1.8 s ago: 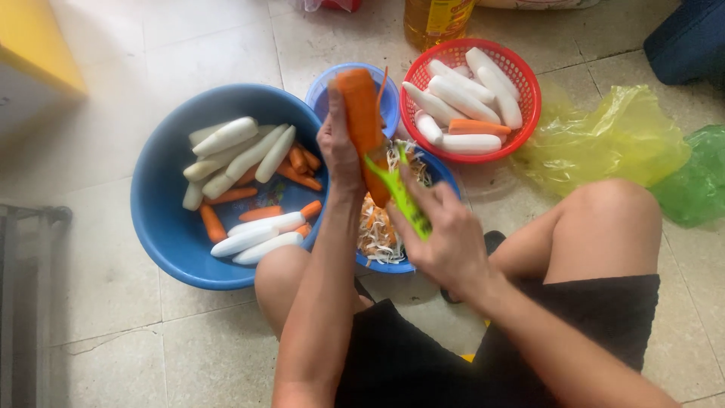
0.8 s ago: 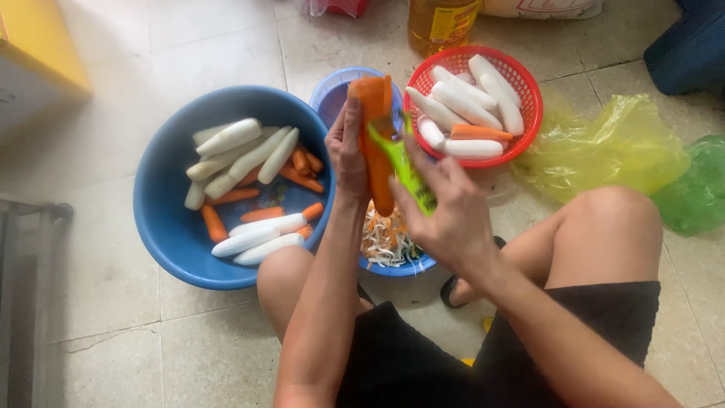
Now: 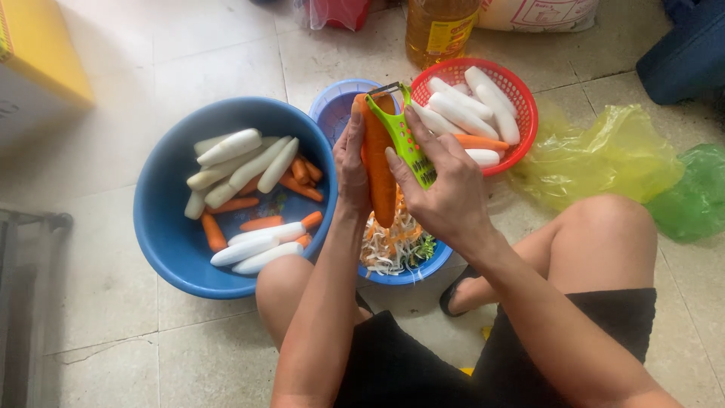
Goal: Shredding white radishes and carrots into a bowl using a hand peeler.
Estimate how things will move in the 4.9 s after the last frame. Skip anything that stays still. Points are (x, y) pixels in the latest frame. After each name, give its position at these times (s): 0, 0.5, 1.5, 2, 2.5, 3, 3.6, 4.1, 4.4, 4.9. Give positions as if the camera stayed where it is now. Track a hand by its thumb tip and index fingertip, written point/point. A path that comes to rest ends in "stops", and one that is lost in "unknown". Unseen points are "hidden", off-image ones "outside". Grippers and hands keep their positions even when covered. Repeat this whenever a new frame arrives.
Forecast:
green hand peeler: (403, 138) (405, 242) (411, 247) (407, 138) (400, 249) (404, 143) (417, 239) (406, 135) (395, 185) (407, 182)
large orange carrot: (378, 156) (329, 132) (337, 130) (379, 158) (334, 130) (378, 163) (340, 133) (380, 160) (369, 145) (359, 147)
left hand: (351, 117)/(376, 103) (278, 105)/(323, 88) (293, 101)/(330, 86) (352, 116)/(382, 104) (291, 100)/(329, 88) (353, 120)/(384, 106) (296, 99)/(334, 80) (353, 118)/(384, 104) (343, 112)/(367, 101) (323, 106)/(368, 101)
right hand: (391, 158)/(409, 106) (399, 266)/(404, 221) (407, 269)/(410, 226) (395, 159)/(415, 104) (399, 269)/(405, 222) (392, 166)/(412, 113) (412, 260)/(419, 213) (393, 157)/(410, 101) (389, 207)/(399, 153) (398, 203)/(408, 153)

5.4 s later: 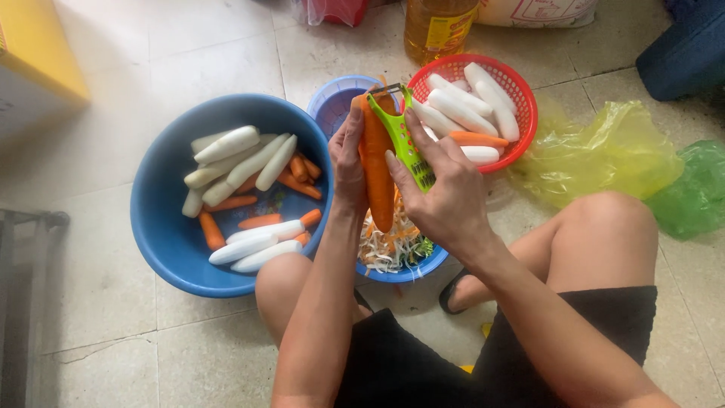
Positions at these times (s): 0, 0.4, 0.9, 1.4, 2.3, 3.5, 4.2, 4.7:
green hand peeler: (403, 139) (417, 233) (406, 139) (408, 246) (407, 154) (395, 235) (401, 149) (428, 226)
large orange carrot: (376, 159) (344, 139) (379, 164) (350, 136) (377, 160) (346, 135) (376, 160) (331, 134)
left hand: (351, 111)/(379, 97) (292, 103)/(339, 90) (349, 111)/(387, 107) (300, 88)/(345, 93) (355, 109)/(376, 96) (306, 94)/(335, 90) (346, 102)/(377, 93) (283, 98)/(327, 98)
right hand: (391, 164)/(409, 110) (412, 255)/(418, 207) (395, 162)/(413, 110) (404, 266)/(411, 219) (395, 179)/(409, 126) (390, 260)/(398, 209) (391, 173)/(405, 120) (428, 239)/(435, 205)

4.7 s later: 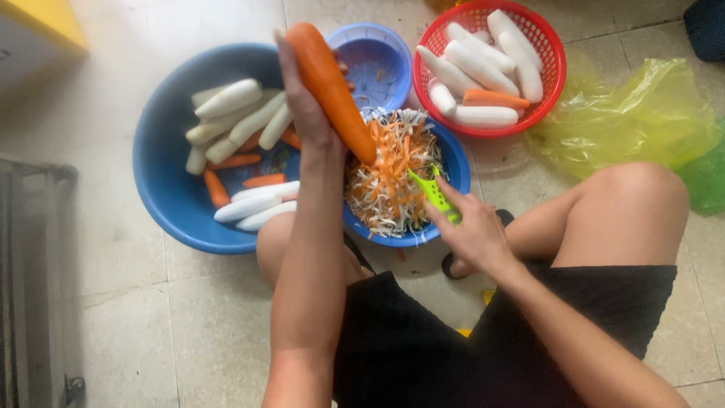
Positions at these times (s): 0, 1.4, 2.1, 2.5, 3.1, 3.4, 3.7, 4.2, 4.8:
green hand peeler: (434, 195) (438, 184) (436, 180) (431, 170) (443, 107) (440, 111) (430, 217) (428, 99) (427, 163)
large orange carrot: (331, 91) (319, 167) stops
large orange carrot: (291, 138) (294, 131) (285, 153) (221, 114) (415, 134) (411, 130) (348, 91) (395, 127) (364, 102)
left hand: (275, 47)/(326, 48) (322, 145)/(308, 153) (287, 168)/(296, 164) (223, 100)/(251, 90) (383, 89)/(422, 73) (382, 86)/(416, 73) (307, 64)/(350, 46) (365, 80)/(398, 62) (315, 66)/(362, 53)
right hand: (433, 208)/(442, 172) (438, 196)/(441, 175) (436, 198)/(440, 172) (431, 195)/(436, 163) (431, 136)/(457, 75) (426, 139)/(451, 84) (422, 238)/(433, 191) (413, 124)/(439, 62) (418, 185)/(435, 131)

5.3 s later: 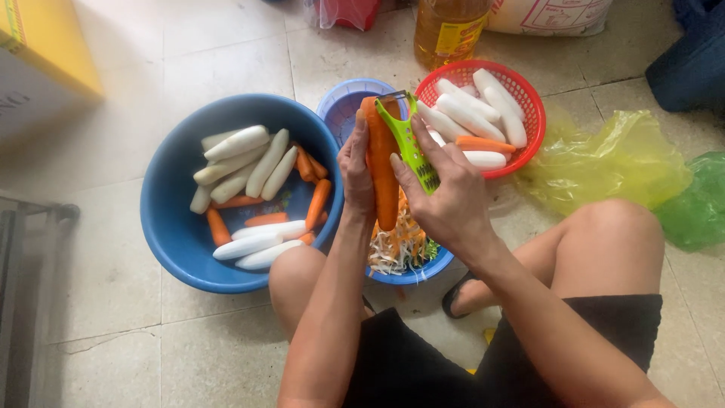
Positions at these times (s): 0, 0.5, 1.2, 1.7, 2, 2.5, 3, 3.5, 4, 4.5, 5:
green hand peeler: (408, 142) (417, 198) (407, 252) (409, 146) (408, 151) (413, 182) (412, 140) (419, 197) (412, 141) (415, 198) (415, 141)
large orange carrot: (382, 162) (363, 146) (352, 135) (381, 163) (381, 157) (369, 150) (380, 159) (367, 145) (383, 162) (364, 146) (383, 164)
left hand: (357, 125)/(384, 113) (327, 114)/(364, 109) (325, 100)/(359, 100) (354, 122)/(391, 110) (353, 121)/(381, 108) (336, 116)/(371, 107) (355, 121)/(383, 107) (335, 110)/(374, 105) (361, 121)/(386, 108) (329, 111)/(364, 104) (359, 122)/(389, 108)
right hand: (396, 165)/(416, 115) (411, 217)/(421, 169) (403, 273)/(408, 228) (399, 168)/(419, 117) (398, 176)/(414, 120) (405, 203)/(419, 155) (401, 164)/(418, 113) (410, 217)/(424, 167) (402, 165)/(422, 113) (407, 219)/(419, 170) (403, 162)/(424, 113)

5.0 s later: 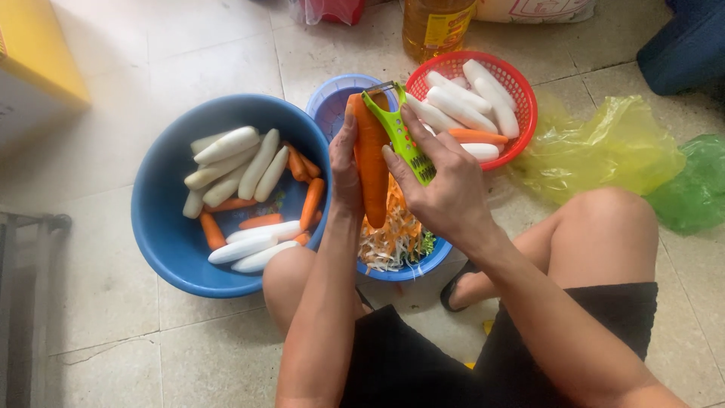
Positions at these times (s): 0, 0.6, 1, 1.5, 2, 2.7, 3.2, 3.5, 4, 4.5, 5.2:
green hand peeler: (400, 134) (406, 192) (396, 133) (407, 243) (391, 134) (404, 201) (390, 135) (390, 228) (394, 144) (386, 224) (388, 136)
large orange carrot: (370, 159) (349, 141) (368, 157) (333, 131) (369, 157) (334, 136) (364, 157) (333, 134) (362, 153) (333, 132) (365, 157)
left hand: (343, 117)/(374, 101) (310, 105)/(349, 99) (342, 117)/(372, 106) (285, 103)/(320, 82) (339, 115)/(371, 103) (291, 103)/(329, 95) (336, 117)/(366, 102) (303, 98)/(338, 100) (327, 112)/(365, 105) (299, 96)/(338, 98) (336, 116)/(368, 106)
right hand: (388, 156)/(407, 105) (398, 211)/(410, 163) (385, 156)/(402, 103) (401, 264)/(407, 219) (380, 159)/(397, 105) (396, 222)/(405, 171) (378, 159)/(396, 104) (385, 248)/(394, 201) (381, 166)/(396, 115) (383, 250)/(388, 198) (379, 159)/(398, 104)

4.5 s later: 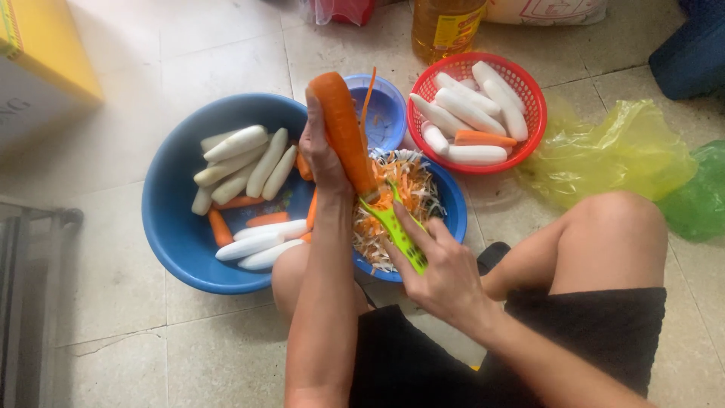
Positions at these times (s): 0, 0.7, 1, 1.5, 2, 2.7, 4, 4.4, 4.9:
green hand peeler: (395, 227) (400, 139) (394, 196) (408, 170) (402, 230) (441, 220) (430, 223) (423, 222) (421, 146)
large orange carrot: (343, 134) (374, 160) (363, 141) (366, 153) (358, 140) (218, 158) (316, 210) stops
orange carrot: (304, 165) (304, 165) (304, 165) (304, 165) (304, 165) (304, 165) (291, 144) (228, 129) (391, 167)
left hand: (311, 98)/(349, 100) (347, 119)/(380, 109) (340, 112)/(366, 104) (328, 113)/(370, 108) (326, 108)/(357, 102) (166, 135)/(216, 130) (306, 160)/(295, 164) (217, 138)/(221, 123) (364, 118)/(393, 106)
right hand: (392, 253)/(398, 202) (390, 162)/(410, 107) (390, 219)/(398, 166) (399, 195)/(413, 141) (397, 253)/(405, 203) (435, 232)/(445, 208) (425, 236)/(431, 212) (419, 239)/(423, 206) (408, 170)/(430, 114)

